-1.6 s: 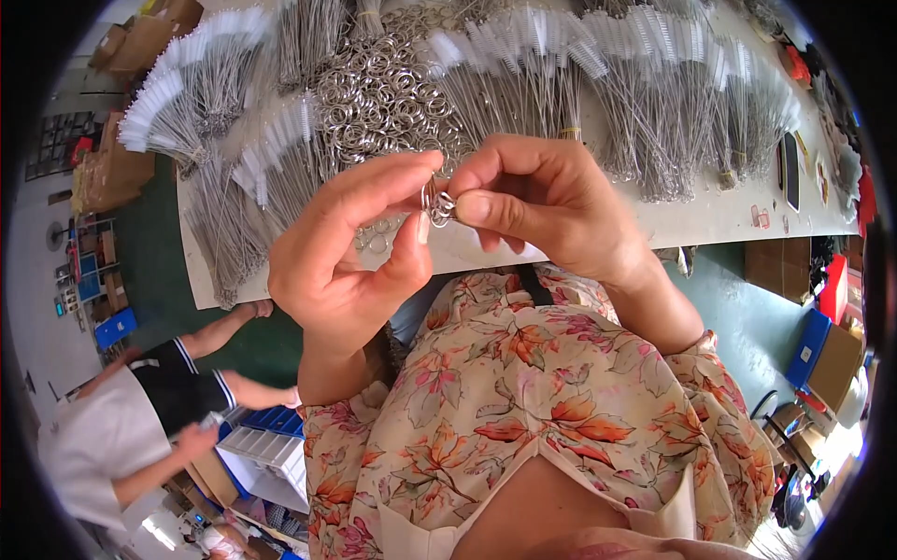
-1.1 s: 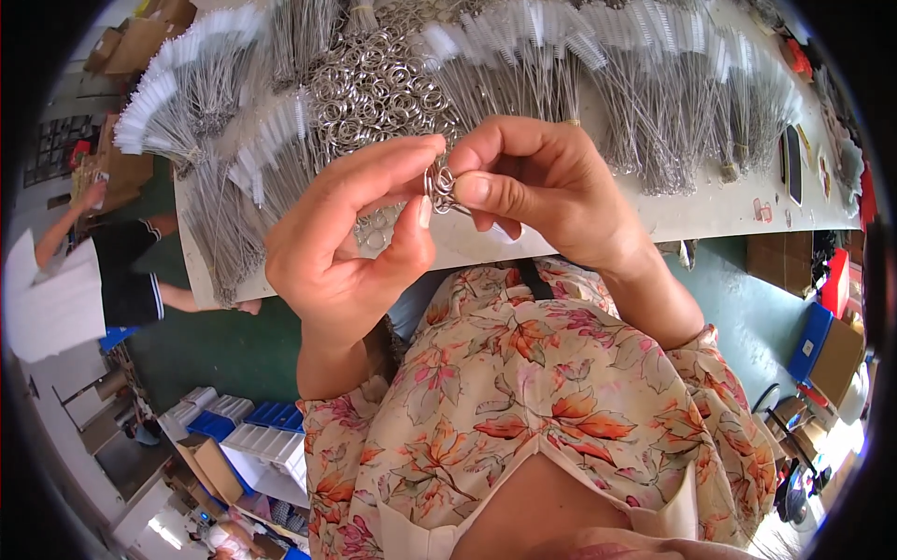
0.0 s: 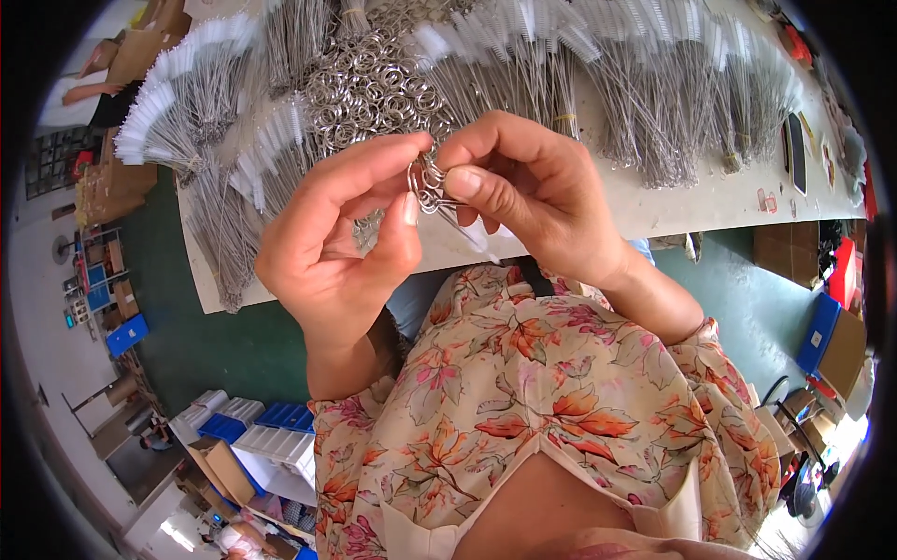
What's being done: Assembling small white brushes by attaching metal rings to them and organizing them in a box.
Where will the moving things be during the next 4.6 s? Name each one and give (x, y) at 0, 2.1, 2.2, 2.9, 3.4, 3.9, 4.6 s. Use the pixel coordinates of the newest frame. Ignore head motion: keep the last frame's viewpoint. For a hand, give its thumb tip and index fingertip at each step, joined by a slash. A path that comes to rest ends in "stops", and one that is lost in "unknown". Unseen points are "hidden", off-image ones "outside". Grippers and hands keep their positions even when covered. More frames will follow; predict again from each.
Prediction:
white brush set on a metal ring: (443, 207) (396, 200) (352, 227) (404, 401) (452, 365) hidden hidden
left hand: (407, 194)/(394, 144) (337, 162)/(370, 148) (284, 187)/(307, 165) (342, 411)/(345, 405) (430, 354)/(432, 352) (369, 387)/(370, 384) (217, 63)/(211, 66)
right hand: (448, 183)/(445, 178) (413, 196)/(409, 179) (419, 181)/(418, 156) (435, 261)/(437, 254) (439, 247)/(441, 242) (431, 270)/(430, 268) (550, 178)/(544, 174)

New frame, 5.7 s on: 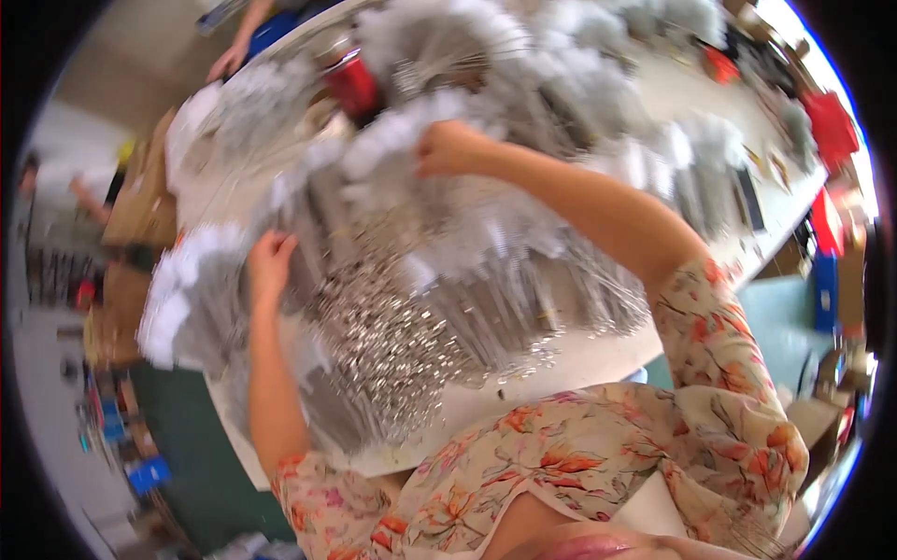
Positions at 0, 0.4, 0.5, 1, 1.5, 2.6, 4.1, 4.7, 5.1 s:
bunch of white wire brushes: hidden hidden hidden hidden (217, 200) (260, 365) (439, 258) (539, 344) (560, 381)
left hand: (294, 237)/(286, 241) (281, 247)/(281, 249) (274, 251)/(275, 258) (274, 244)/(273, 248) (237, 234)/(236, 236) (282, 393)/(294, 383) (413, 352)/(411, 333) (514, 385)/(511, 379) (519, 400)/(511, 387)
right hand: (423, 170)/(430, 161) outside/(566, 1) (601, 30)/(605, 36) (593, 75)/(600, 73) (589, 72)/(605, 72) (594, 76)/(610, 74) (416, 286)/(412, 291) (551, 329)/(549, 332) (548, 378)/(545, 376)

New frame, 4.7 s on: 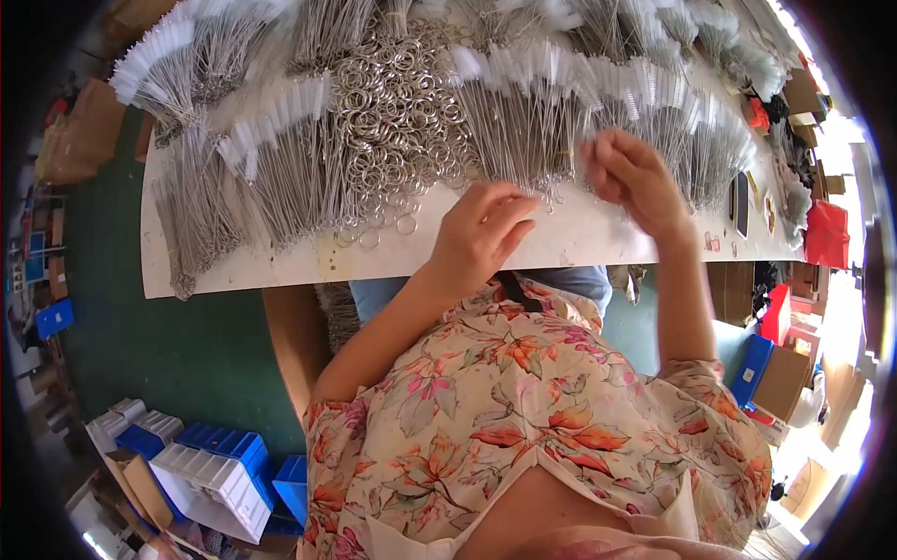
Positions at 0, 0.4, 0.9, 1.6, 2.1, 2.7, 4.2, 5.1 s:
bunch of white wire brushes: (577, 175) (570, 252) (664, 231) (487, 206) (582, 220) (593, 203) (434, 208) (489, 234)
metal ring: hidden hidden hidden (478, 183) (486, 220) (483, 211) (426, 182) (415, 226)
left hand: (527, 221)/(534, 202) (514, 257)/(515, 231) (475, 208)/(471, 195) (469, 165)/(478, 181) (487, 191)/(504, 174) (486, 223)/(496, 173) (428, 180)/(432, 150) (178, 159)/(176, 162)
right hand: (601, 157)/(592, 166) (549, 248)/(545, 246) (577, 228)/(579, 225) (510, 182)/(503, 184) (504, 250)/(501, 232) (506, 235)/(500, 223) (470, 192)/(460, 188) (510, 191)/(506, 181)

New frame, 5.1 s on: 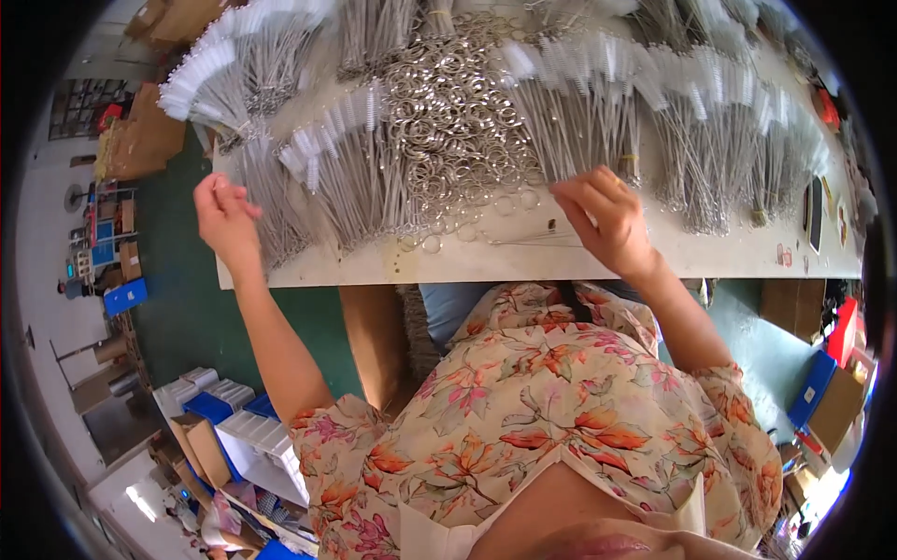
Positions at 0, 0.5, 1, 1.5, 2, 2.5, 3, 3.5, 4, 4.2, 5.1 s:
bunch of white wire brushes: (540, 239) (540, 239) (540, 239) (540, 239) (540, 239) (540, 239) (540, 239) (540, 239) (540, 239) (568, 239) (525, 245)
metal ring: (467, 234) (467, 234) (467, 234) (467, 234) (467, 234) hidden hidden hidden hidden (474, 244) (535, 242)
bunch of white wire brushes: hidden hidden (683, 50) (751, 88) (774, 97) (774, 63) (598, 212) (569, 219) (770, 281) (741, 278) (563, 261)
left hand: (234, 183)/(232, 185) (326, 172)/(325, 183) (272, 157)/(278, 140) (307, 186)/(323, 173) (335, 193)/(354, 182) (594, 133)/(600, 109) (596, 192)/(607, 171) (581, 280)/(588, 176) (510, 241)/(497, 221) (483, 243)/(470, 240) (521, 235)/(555, 215)
right hand: (563, 200)/(557, 191) (583, 95)/(589, 92) (673, 91)/(658, 93) (750, 111)/(750, 112) (777, 121)/(781, 123) (760, 76)/(729, 58) (630, 126)/(600, 132) (574, 226)/(558, 224) (702, 261)/(701, 260) (666, 259)/(664, 255) (566, 256)/(556, 262)

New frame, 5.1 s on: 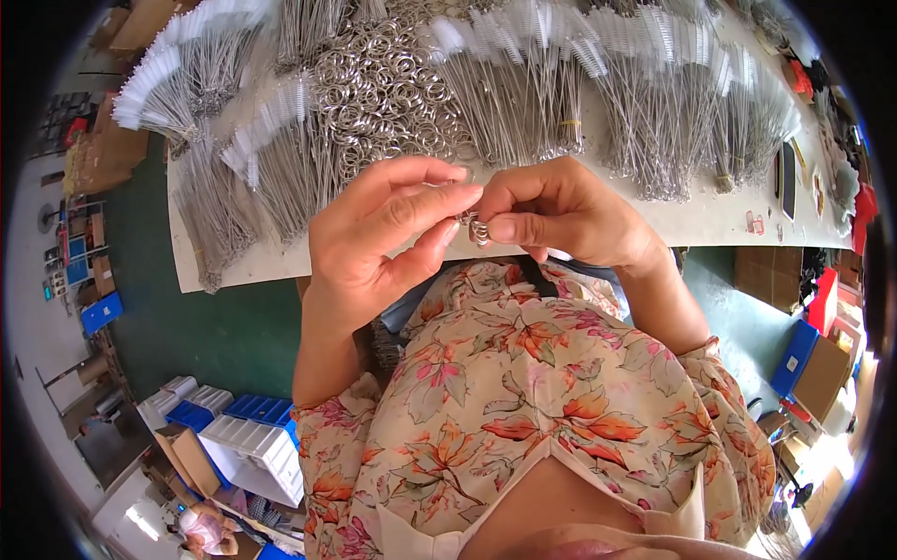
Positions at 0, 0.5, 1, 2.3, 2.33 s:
bunch of white wire brushes: (462, 221) (452, 217) (445, 204) (456, 209) (456, 209)
metal ring: (460, 216) (445, 216) (436, 197) (434, 161) (433, 160)
bunch of white wire brushes: (491, 234) (476, 240) (477, 215) (468, 210) (468, 211)
left hand: (442, 209)/(470, 185) (428, 215)/(450, 185) (428, 209)/(429, 166) (421, 173)/(420, 126) (422, 172)/(421, 125)
right hand: (492, 228)/(485, 236) (477, 234)/(469, 246) (477, 209)/(464, 216) (459, 166)/(454, 169) (457, 166)/(454, 167)

